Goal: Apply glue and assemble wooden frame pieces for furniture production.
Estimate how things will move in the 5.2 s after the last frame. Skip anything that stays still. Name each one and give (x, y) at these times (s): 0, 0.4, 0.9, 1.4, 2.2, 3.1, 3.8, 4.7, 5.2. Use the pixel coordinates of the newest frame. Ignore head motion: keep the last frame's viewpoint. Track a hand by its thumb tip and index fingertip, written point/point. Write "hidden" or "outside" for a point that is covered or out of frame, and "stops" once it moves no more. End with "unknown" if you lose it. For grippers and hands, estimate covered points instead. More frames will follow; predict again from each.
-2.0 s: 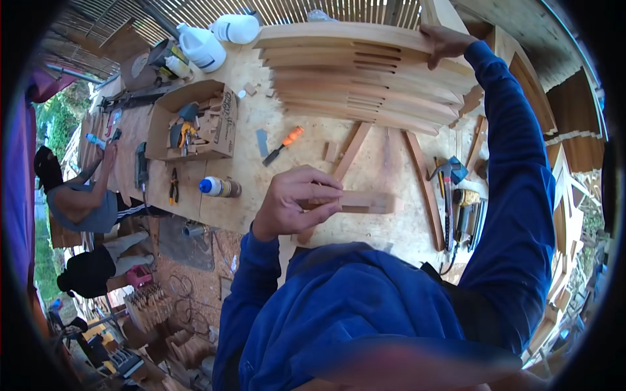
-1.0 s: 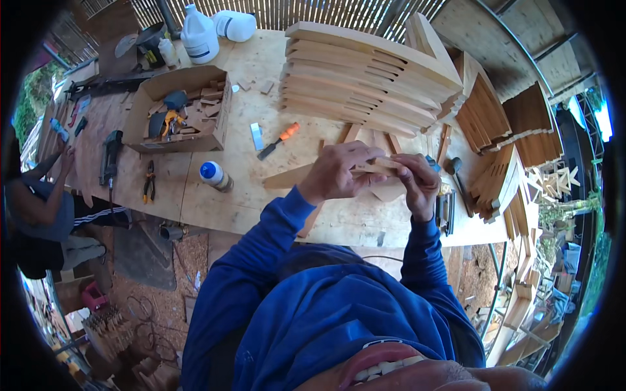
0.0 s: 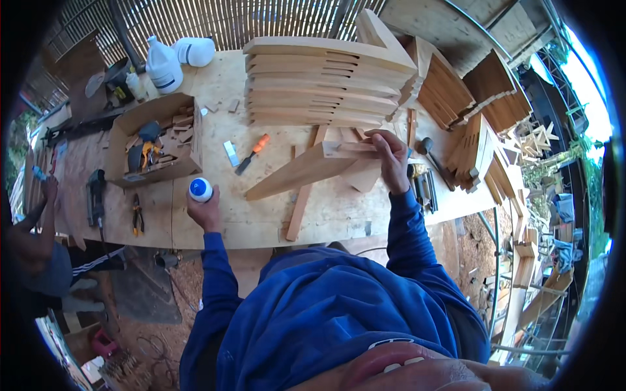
V-shaped wooden leg piece with tenon: (333, 159) (342, 153) (342, 153) (340, 154) (351, 151) (347, 156) (347, 173) (348, 187) (349, 182)
Titebond glue bottle with blue cap: (202, 191) (270, 113) (300, 101) (386, 81) (402, 88) (396, 92) (398, 103) (412, 122) (409, 119)
left hand: (213, 183)/(199, 182) (290, 111)/(273, 105) (320, 111)/(303, 92) (335, 168)/(315, 141) (349, 163)/(343, 145) (349, 167)/(343, 146) (348, 184)/(344, 159) (347, 198)/(344, 171) (349, 195)/(346, 166)
right hand: (376, 135)/(366, 134) (365, 104)/(343, 128) (328, 91)/(295, 124) (408, 64)/(380, 58) (402, 82)/(395, 52) (393, 87)/(389, 54) (395, 102)/(388, 65) (411, 116)/(411, 75) (411, 116)/(410, 75)

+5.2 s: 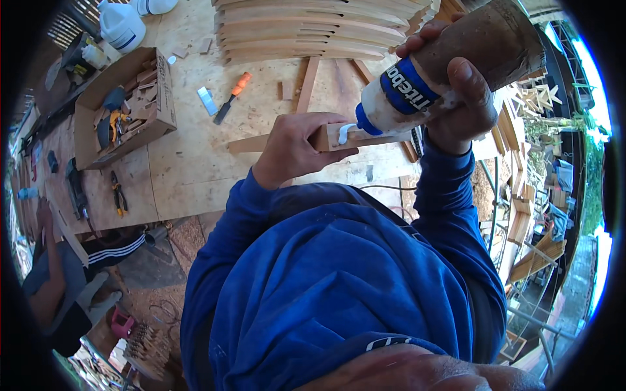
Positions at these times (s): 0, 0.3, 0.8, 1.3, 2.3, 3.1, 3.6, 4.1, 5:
V-shaped wooden leg piece with tenon: (352, 138) (348, 142) (356, 137) (353, 136) (358, 135) (357, 131) (354, 128) (353, 122) (353, 114)
Titebond glue bottle with blue cap: (448, 70) (445, 72) (455, 70) (462, 81) (488, 96) (486, 99) (482, 96) (476, 87) (441, 69)
left hand: (352, 155)/(348, 120) (351, 157)/(347, 121) (351, 154)/(350, 118) (348, 155)/(345, 122) (344, 156)/(341, 121) (344, 150)/(342, 116) (344, 150)/(341, 116) (346, 144)/(341, 110) (351, 137)/(339, 99)
right hand: (460, 70)/(449, 10) (446, 81)/(432, 14) (470, 73)/(455, 19) (518, 126)/(508, 59) (501, 95)/(484, 58) (503, 104)/(499, 57) (496, 91)/(491, 44) (495, 88)/(485, 33) (468, 63)/(451, 8)

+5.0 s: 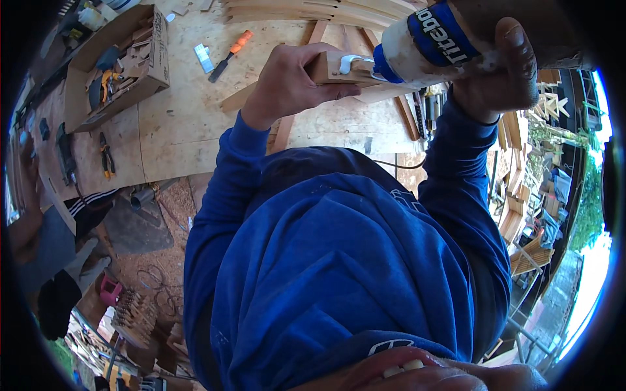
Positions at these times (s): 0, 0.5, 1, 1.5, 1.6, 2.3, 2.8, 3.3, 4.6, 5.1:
V-shaped wooden leg piece with tenon: (360, 74) (367, 79) (354, 70) (351, 66) (352, 65) (354, 61) (346, 67) (368, 59) (361, 62) (361, 62)
Titebond glue bottle with blue cap: (469, 31) (450, 9) (484, 26) (493, 35) (493, 36) (480, 64) (460, 130) (469, 155) (468, 163) (449, 208)
left hand: (355, 98)/(345, 57) (358, 98)/(346, 58) (349, 92)/(342, 60) (343, 84)/(334, 54) (341, 85)/(333, 54) (320, 76)/(322, 37) (326, 83)/(313, 54) (333, 78)/(324, 52) unknown
right hand: (505, 25)/outside (526, 105)/outside (482, 29)/outside (493, 36)/outside (494, 36)/outside (506, 58)/(495, 43) (479, 128)/(466, 113) (484, 150)/(472, 137) (480, 167)/(475, 159) (466, 215)/(461, 204)

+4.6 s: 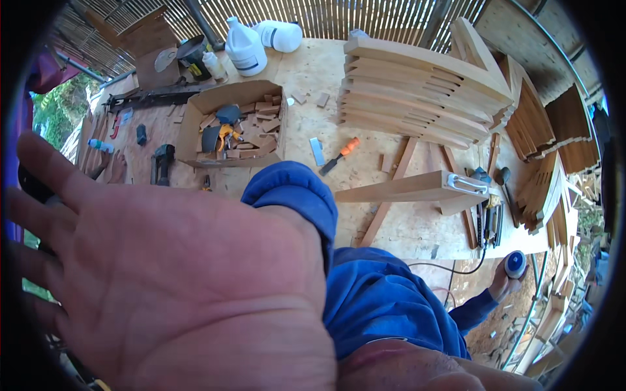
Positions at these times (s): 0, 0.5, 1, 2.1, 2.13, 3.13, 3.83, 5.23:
Titebond glue bottle with blue cap: (515, 265) (492, 306) (462, 333) (479, 331) (480, 332) outside (257, 390) outside
curved wooden frame piece with mortise slot: (430, 59) (430, 59) (446, 64) (284, 372) (279, 366) (298, 326) (288, 326) (286, 324)
right hand: (524, 267)/(521, 260) (506, 312)/(503, 302) (473, 344)/(473, 339) (500, 329)/(497, 325) (500, 330)/(497, 326) outside outside outside/(286, 379)

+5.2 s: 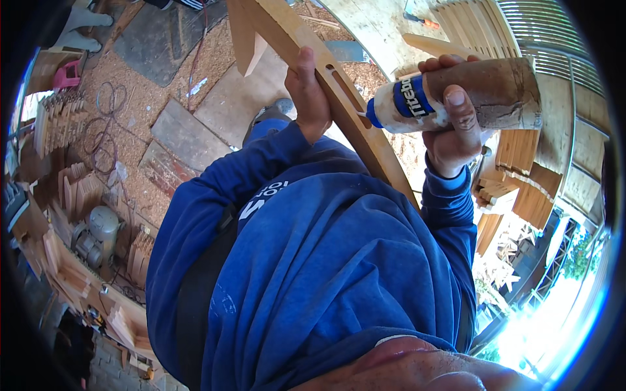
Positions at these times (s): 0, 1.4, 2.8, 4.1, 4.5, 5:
Titebond glue bottle with blue cap: (452, 98) (445, 59) (467, 112) (442, 32) (450, 72) (471, 112)
curved wooden frame piece with mortise slot: (328, 68) (324, 70) (311, 70) (296, 52) (306, 68) (315, 68)
left hand: (298, 52)/(317, 49) (285, 54)/(328, 41) (258, 58)/(312, 68) (271, 53)/(318, 32) (265, 56)/(303, 38) (280, 54)/(310, 46)
right hand: (453, 96)/(465, 50) (450, 46)/(439, 2) (467, 126)/(473, 60) outside (469, 63)/(446, 24) (475, 119)/(479, 61)

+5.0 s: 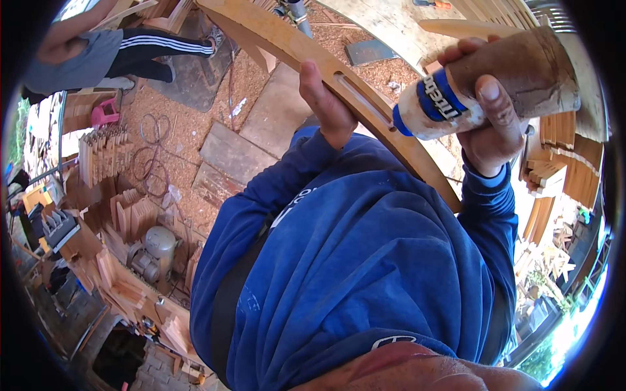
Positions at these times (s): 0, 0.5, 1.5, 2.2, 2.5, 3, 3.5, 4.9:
Titebond glue bottle with blue cap: (484, 86) (415, 7) (461, 53) (402, 6) outside outside stops
curved wooden frame piece with mortise slot: (335, 74) (326, 63) (334, 66) (245, 80) (204, 91) (207, 14) hidden (563, 77)
left hand: (297, 68)/(326, 54) (301, 62)/(327, 42) (296, 59)/(322, 48) (191, 79)/(210, 67) (150, 98)/(167, 85) (134, 5)/outside unknown
right hand: (484, 92)/(476, 29) (486, 60)/outside (453, 45)/(441, 8) (406, 0)/outside outside (414, 3)/(385, 2) (590, 121)/(584, 90) (567, 115)/(562, 96)

